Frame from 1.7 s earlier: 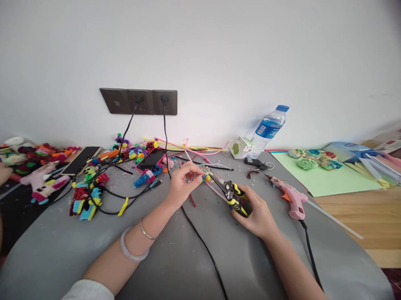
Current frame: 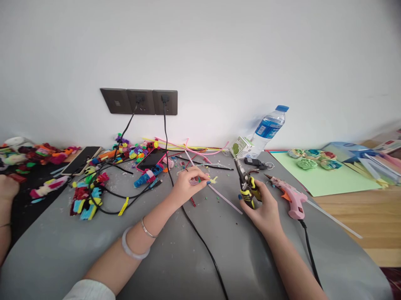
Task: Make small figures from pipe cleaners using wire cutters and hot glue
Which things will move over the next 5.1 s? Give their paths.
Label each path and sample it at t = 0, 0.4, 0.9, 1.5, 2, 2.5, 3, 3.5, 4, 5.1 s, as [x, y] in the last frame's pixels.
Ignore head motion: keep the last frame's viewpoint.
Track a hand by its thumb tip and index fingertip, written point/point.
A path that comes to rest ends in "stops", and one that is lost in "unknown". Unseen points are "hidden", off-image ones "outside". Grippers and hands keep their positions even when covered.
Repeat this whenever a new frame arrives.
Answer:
yellow and black pliers: [246, 186] [237, 189] [234, 191] [232, 191] [229, 195] stops
left hand: [209, 182]/[210, 183] [206, 180]/[209, 183] [208, 175]/[208, 177] [206, 178]/[203, 178] [200, 186]/[195, 185] [198, 190]/[193, 189] [190, 163]/[182, 172] [196, 186]/[200, 181] [200, 179]/[197, 181] [202, 180]/[197, 183]
right hand: [241, 197]/[246, 181] [238, 198]/[241, 180] [235, 198]/[238, 180] [236, 199]/[237, 181] [236, 200]/[233, 184] [234, 201]/[232, 186] [235, 200]/[234, 183] [235, 200]/[234, 182] stops

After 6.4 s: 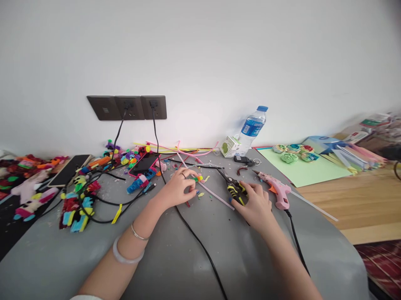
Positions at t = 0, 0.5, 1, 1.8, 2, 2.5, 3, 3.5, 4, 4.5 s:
yellow and black pliers: [236, 190] [244, 188] stops
short pale yellow pipe cleaner piece: [207, 178] [206, 179] [203, 163] [190, 157] [190, 157] [189, 161] [190, 165] [190, 165] [193, 160] [187, 172]
left hand: [195, 191]/[190, 195] [189, 185]/[195, 186] [189, 179]/[187, 184] [180, 161]/[178, 173] [181, 162]/[179, 172] [187, 167]/[188, 172] [188, 171]/[193, 170] [187, 171]/[193, 170] [183, 169]/[188, 171] [181, 166]/[185, 167]
right hand: [234, 197]/[238, 183] [213, 180]/[206, 180] [206, 163]/[202, 163] [194, 160]/[195, 160] [192, 161]/[196, 162] [192, 162]/[192, 164] [192, 168]/[192, 168] [192, 167]/[192, 169] [194, 164]/[193, 167] [187, 179]/[189, 182]

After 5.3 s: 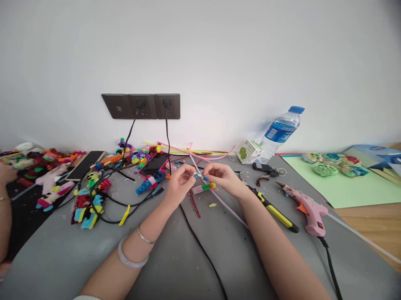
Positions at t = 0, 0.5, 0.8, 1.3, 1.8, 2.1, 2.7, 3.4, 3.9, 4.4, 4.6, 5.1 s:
short pale yellow pipe cleaner piece: [201, 177] [202, 175] [202, 177] [204, 179] [206, 183] [207, 184] [203, 180] [203, 180] stops
left hand: [198, 174]/[196, 175] [199, 175]/[198, 175] [201, 177]/[199, 176] [204, 179]/[200, 181] [206, 185]/[201, 187] [209, 187]/[203, 190] [205, 179]/[201, 183] [205, 181]/[200, 187] [205, 180]/[203, 179] [202, 178]/[201, 178] stops
right hand: [203, 178]/[204, 177] [204, 177]/[205, 177] [204, 177]/[205, 177] [207, 178]/[207, 179] [208, 182]/[208, 182] [208, 184]/[209, 184] [205, 181]/[202, 176] [206, 183]/[203, 181] [207, 176]/[207, 177] stops

